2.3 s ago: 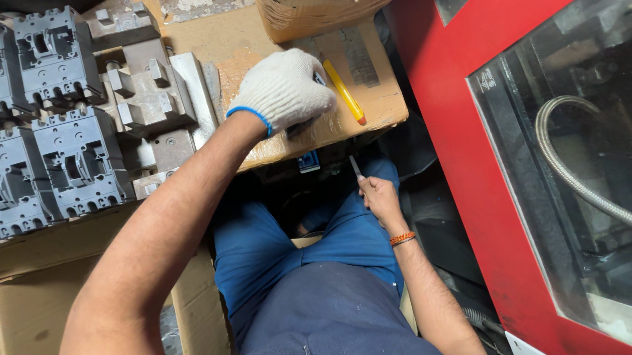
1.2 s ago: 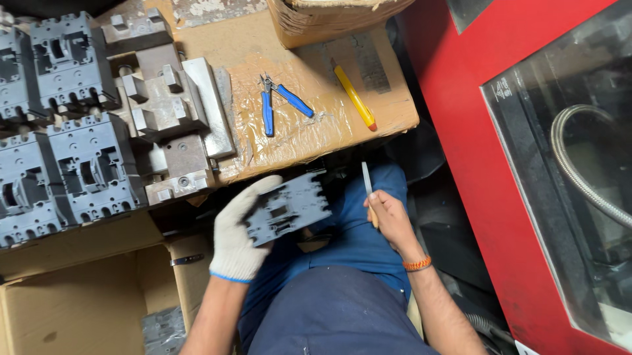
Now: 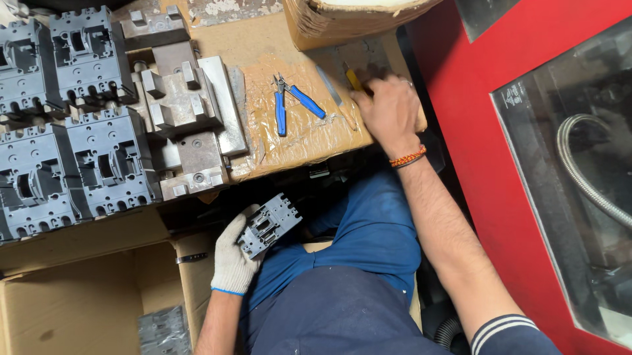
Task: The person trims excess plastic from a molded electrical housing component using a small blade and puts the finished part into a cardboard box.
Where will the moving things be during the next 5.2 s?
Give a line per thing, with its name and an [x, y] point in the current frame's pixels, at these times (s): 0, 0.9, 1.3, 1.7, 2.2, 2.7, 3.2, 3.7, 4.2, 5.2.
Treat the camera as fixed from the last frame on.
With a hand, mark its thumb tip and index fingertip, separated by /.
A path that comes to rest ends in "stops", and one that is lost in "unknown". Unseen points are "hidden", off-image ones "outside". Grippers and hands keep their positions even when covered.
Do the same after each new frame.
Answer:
grey molded plastic housing: [269, 226] [270, 226] [268, 227] [273, 226] [276, 223] [300, 245] [244, 236] stops
yellow utility knife: [359, 91] [341, 183] [339, 192] [336, 201] [331, 216] [336, 221] [328, 241] [314, 240] [306, 239] [307, 236]
left hand: [239, 217]/[251, 210] [242, 215]/[255, 209] [239, 220]/[251, 209] [243, 220]/[257, 209] [244, 215]/[258, 209] [301, 265]/[303, 225] [242, 249]/[247, 211] [234, 243]/[249, 215] [233, 242]/[252, 216] [239, 244]/[248, 214]
right hand: [357, 90]/[365, 87] [334, 185]/[340, 181] [325, 164]/[323, 151] [313, 191]/[311, 186] [317, 215]/[310, 220] [316, 234]/[319, 237] [320, 238]/[315, 236] [307, 239]/[306, 228] stops

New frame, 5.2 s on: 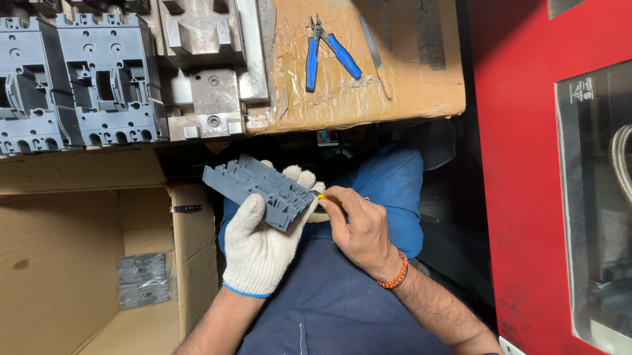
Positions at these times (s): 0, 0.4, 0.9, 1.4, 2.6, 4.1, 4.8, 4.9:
yellow utility knife: [331, 200] [329, 202] [327, 202] [334, 217] [334, 222] [322, 234] stops
right hand: [324, 199]/[329, 195] [323, 201]/[327, 197] [320, 202]/[323, 196] [318, 216]/[319, 207] [319, 219]/[318, 213] [302, 233]/[301, 227] [309, 230]/[309, 219] [310, 230]/[310, 223]

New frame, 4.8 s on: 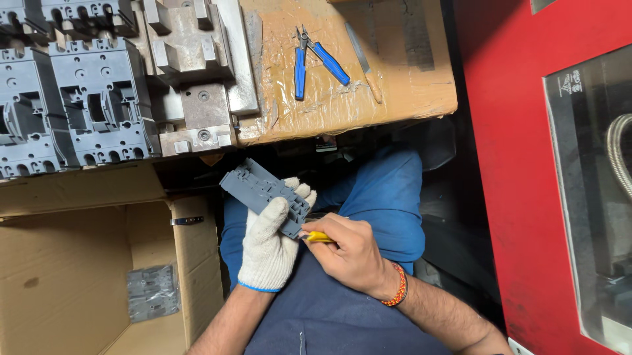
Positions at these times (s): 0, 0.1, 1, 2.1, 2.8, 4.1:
grey molded plastic housing: [265, 195] [265, 195] [322, 244] [334, 259] [336, 258] [331, 257]
yellow utility knife: [322, 238] [321, 241] [386, 198] [375, 207] [357, 179] [368, 212]
left hand: [279, 201]/[278, 182] [280, 200]/[280, 182] [313, 232]/[340, 219] [334, 258]/[353, 242] [334, 257]/[354, 240] [330, 255]/[352, 240]
right hand: [306, 238]/[306, 227] [308, 238]/[307, 230] [369, 205]/[362, 189] [376, 214]/[364, 200] [346, 185]/[350, 171] [373, 220]/[364, 208]

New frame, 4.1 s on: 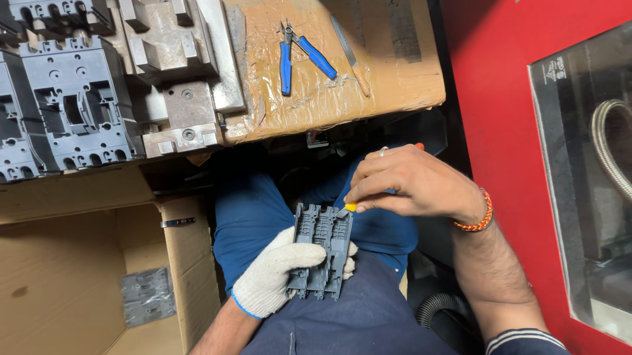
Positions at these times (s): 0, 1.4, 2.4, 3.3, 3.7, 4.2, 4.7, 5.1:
grey molded plastic housing: [320, 251] [299, 223] [282, 257] [292, 256] [291, 241] [258, 214] [267, 226] [271, 235]
yellow utility knife: [355, 205] [394, 203] [302, 238] [312, 243] [328, 229] [328, 231] [303, 235] [313, 248]
left hand: [318, 249]/[342, 235] [267, 203]/[315, 200] [286, 216]/[305, 217] [300, 219]/[312, 215] [287, 218]/[308, 211] [234, 204]/[263, 176] [267, 258]/[268, 226] [257, 243]/[269, 217]
right hand: [361, 213]/[352, 202] [365, 200]/[364, 202] [322, 243]/[301, 233] [324, 245]/[315, 239] [332, 233]/[328, 222] [335, 239]/[327, 222] [311, 247]/[310, 233] [309, 253]/[308, 242]

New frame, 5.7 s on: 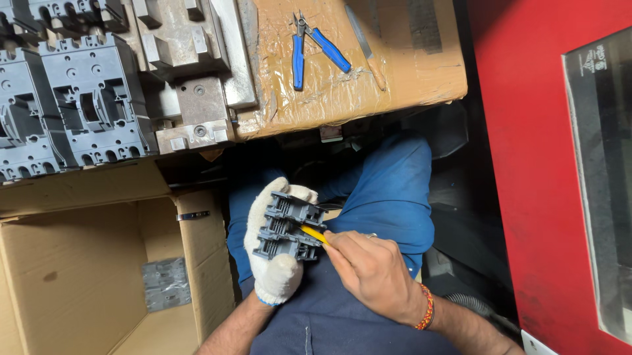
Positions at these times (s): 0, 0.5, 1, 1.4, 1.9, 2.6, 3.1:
grey molded plastic housing: [290, 228] [276, 216] [274, 231] [286, 221] hidden hidden hidden
yellow utility knife: [318, 236] [402, 162] [398, 54] stops
left hand: [280, 243]/[286, 209] [235, 193]/[266, 170] [247, 201]/[285, 181] [300, 208]/[254, 167] [231, 75]/[166, 19] [254, 74]/[198, 4] [270, 50]/outside
right hand: [328, 249]/[327, 237] [397, 164]/[396, 153] [398, 83]/[409, 56] [325, 177]/[323, 176] [312, 187]/[311, 188] [313, 183]/[314, 183] [312, 181]/[314, 182]

